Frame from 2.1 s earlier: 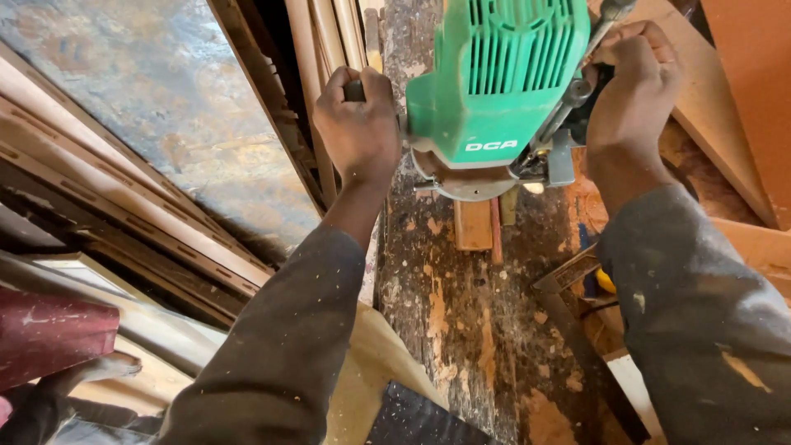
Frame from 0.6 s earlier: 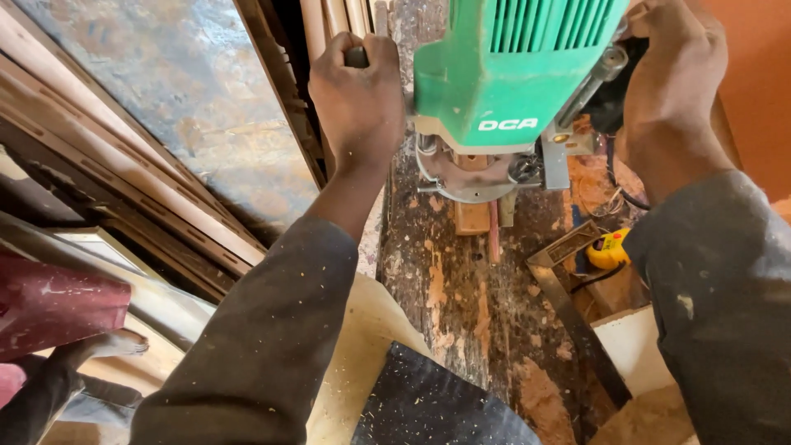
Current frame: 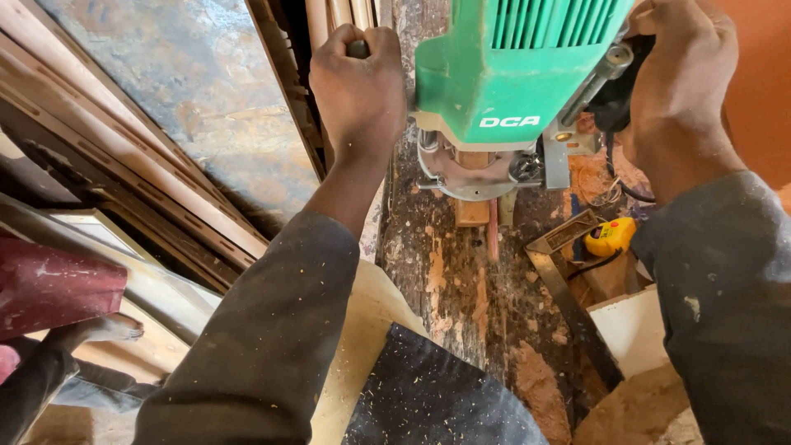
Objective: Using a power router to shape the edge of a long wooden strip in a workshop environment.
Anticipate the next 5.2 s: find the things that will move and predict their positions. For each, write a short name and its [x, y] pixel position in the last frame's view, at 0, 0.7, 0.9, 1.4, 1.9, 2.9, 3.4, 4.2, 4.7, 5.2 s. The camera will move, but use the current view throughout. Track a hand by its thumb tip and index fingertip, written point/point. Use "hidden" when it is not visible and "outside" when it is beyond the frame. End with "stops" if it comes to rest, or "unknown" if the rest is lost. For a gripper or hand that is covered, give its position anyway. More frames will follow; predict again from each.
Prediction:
green DCA power router: [507, 84] [478, 96] [482, 90] [495, 108] [496, 102] [498, 101] [497, 88] [512, 50] [512, 55] [521, 48]
left hand: [375, 38]/[367, 78] [362, 72]/[377, 94] [352, 60]/[362, 90] [375, 80]/[381, 108] [371, 69]/[381, 96] [379, 58]/[389, 85] [379, 56]/[385, 84] [365, 14]/[382, 52] [362, 12]/[381, 49] outside/[388, 32]
right hand: [652, 13]/[650, 33] [605, 39]/[591, 60] [621, 24]/[606, 50] [607, 60]/[600, 83] [626, 44]/[613, 58] [620, 39]/[620, 77] [615, 38]/[615, 61] [648, 2]/[616, 26] outside/[608, 12] [623, 17]/[628, 34]

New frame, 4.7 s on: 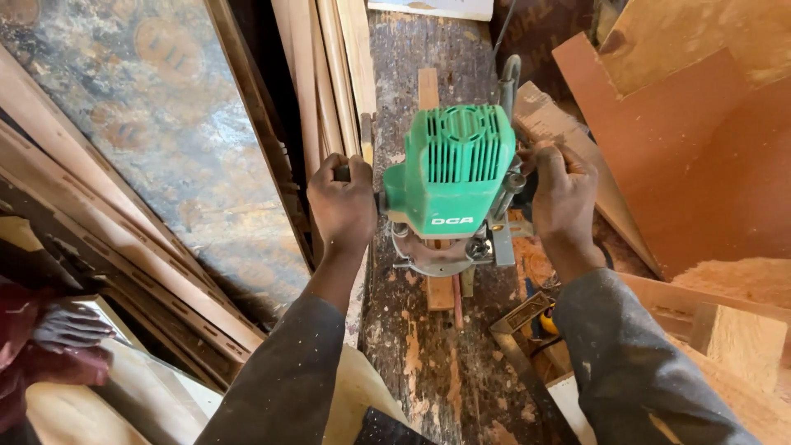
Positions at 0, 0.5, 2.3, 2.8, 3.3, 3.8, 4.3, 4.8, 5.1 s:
green DCA power router: [454, 188] [462, 179] [469, 190] [430, 196] [442, 171] [438, 146] [436, 140] [425, 144] [424, 138]
left hand: [348, 161]/[362, 186] [353, 144]/[366, 173] unknown
right hand: [538, 145]/[516, 160] [532, 156]/[537, 167] [523, 173]/[520, 146] [526, 158]/[509, 159] [530, 134]/[522, 149] [507, 105]/[497, 119] [509, 104]/[502, 123] [503, 102]/[493, 117] [493, 106]/[487, 119]

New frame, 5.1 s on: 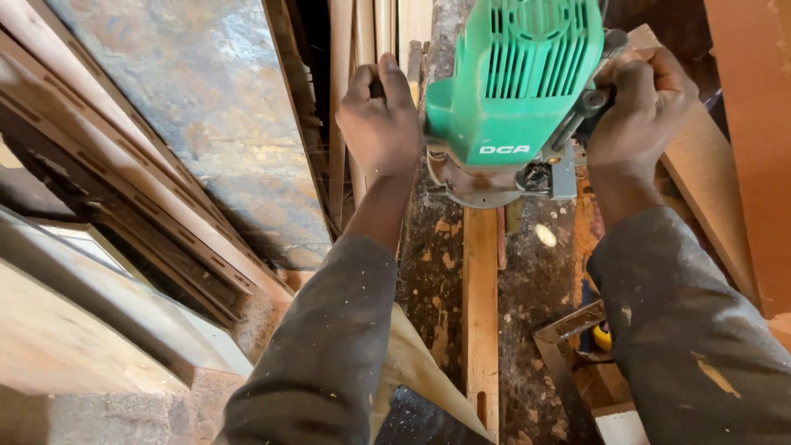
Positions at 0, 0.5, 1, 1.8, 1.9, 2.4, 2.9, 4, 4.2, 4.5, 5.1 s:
left hand: [383, 63]/[395, 99] [383, 62]/[400, 99] [383, 75]/[399, 96] [387, 70]/[399, 85] [382, 74]/[397, 97] [375, 69]/[386, 92] [379, 76]/[395, 88] [376, 71]/[389, 96] [386, 80]/[398, 100] [390, 80]/[404, 96] [396, 75]/[414, 81]
right hand: [623, 68]/[607, 88] [632, 67]/[617, 90] [627, 75]/[617, 92] [629, 62]/[609, 83] [625, 67]/[603, 84] [635, 48]/[612, 83] [635, 61]/[617, 79] [632, 57]/[611, 79] [621, 66]/[605, 90] stops

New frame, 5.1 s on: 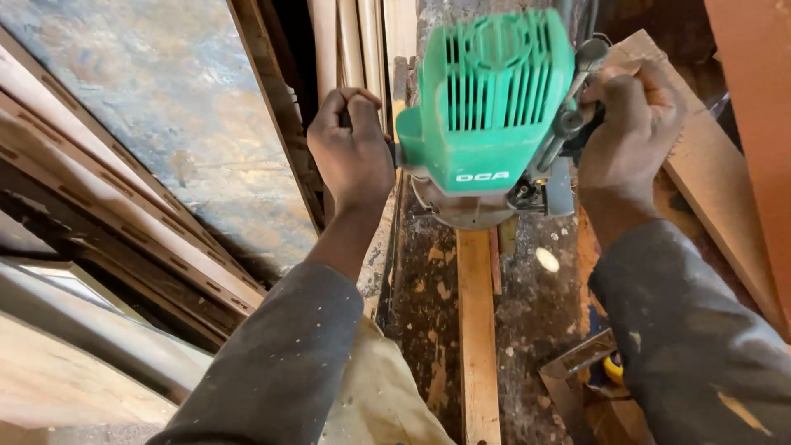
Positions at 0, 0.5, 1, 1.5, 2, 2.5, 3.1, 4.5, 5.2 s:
green DCA power router: [482, 131] [483, 120] [485, 105] [490, 111] [499, 110] [483, 120] [487, 113] [462, 114] [461, 117]
left hand: [362, 103]/[383, 108] [342, 96]/[371, 100] [359, 93]/[377, 109] [343, 89]/[361, 113] [349, 79]/[371, 96] [349, 90]/[370, 128] [338, 97]/[355, 111] [328, 87]/[353, 122] [345, 104]/[353, 138]
right hand: [607, 79]/[593, 105] [627, 60]/[600, 89] [595, 65]/[589, 99] [645, 57]/[616, 75] [649, 55]/[624, 80] [620, 71]/[603, 90] [637, 56]/[607, 78] [588, 58]/[571, 80] [599, 63]/[581, 86]

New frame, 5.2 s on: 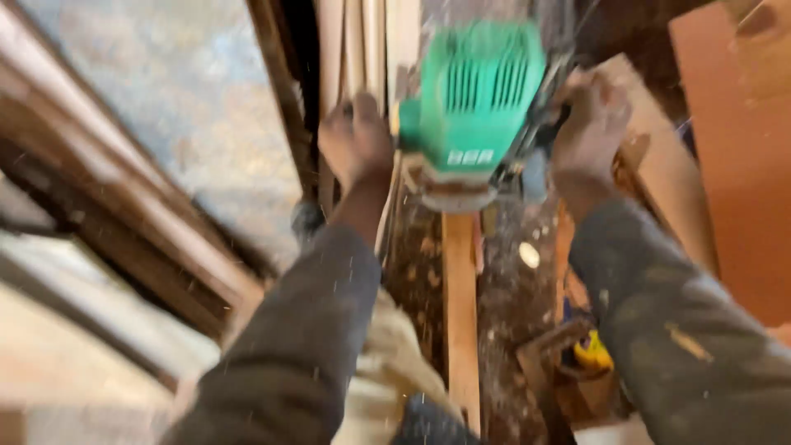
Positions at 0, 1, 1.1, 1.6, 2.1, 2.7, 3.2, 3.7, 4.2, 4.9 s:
green DCA power router: [470, 119] [488, 108] [480, 108] [479, 120] [483, 132] [476, 147] [483, 137] [481, 108] [475, 105] [467, 104]
left hand: [369, 100]/[374, 131] [375, 76]/[398, 117] [375, 77]/[397, 119] [365, 92]/[385, 134] [367, 96]/[390, 138] [363, 110]/[386, 149] [355, 102]/[378, 148] [368, 89]/[387, 129] [350, 75]/[377, 118] [343, 76]/[366, 116]
right hand: [591, 79]/[575, 98] [593, 73]/[571, 92] [587, 71]/[567, 91] [594, 74]/[578, 99] [584, 90]/[567, 111] [588, 105]/[570, 123] [614, 86]/[597, 107] [583, 73]/[570, 103] [599, 53]/[579, 78] [582, 69]/[566, 84]

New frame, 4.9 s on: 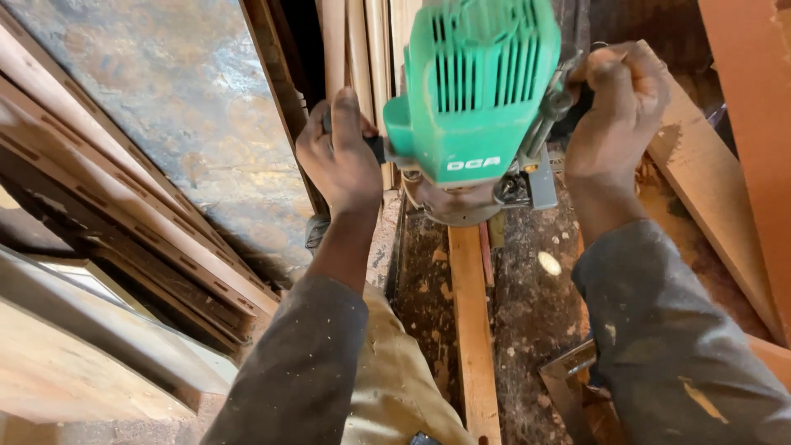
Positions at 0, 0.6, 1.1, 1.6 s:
green DCA power router: [472, 116] [492, 154] [507, 175] [554, 153]
long wooden strip: [472, 319] [472, 319] [472, 319] [476, 300]
left hand: [340, 94]/[366, 133] [327, 105]/[361, 162] [343, 130]/[372, 178] [428, 158]/[407, 125]
right hand: [596, 73]/[578, 89] [676, 43]/[617, 76] [683, 98]/[624, 116] [680, 114]/[695, 101]

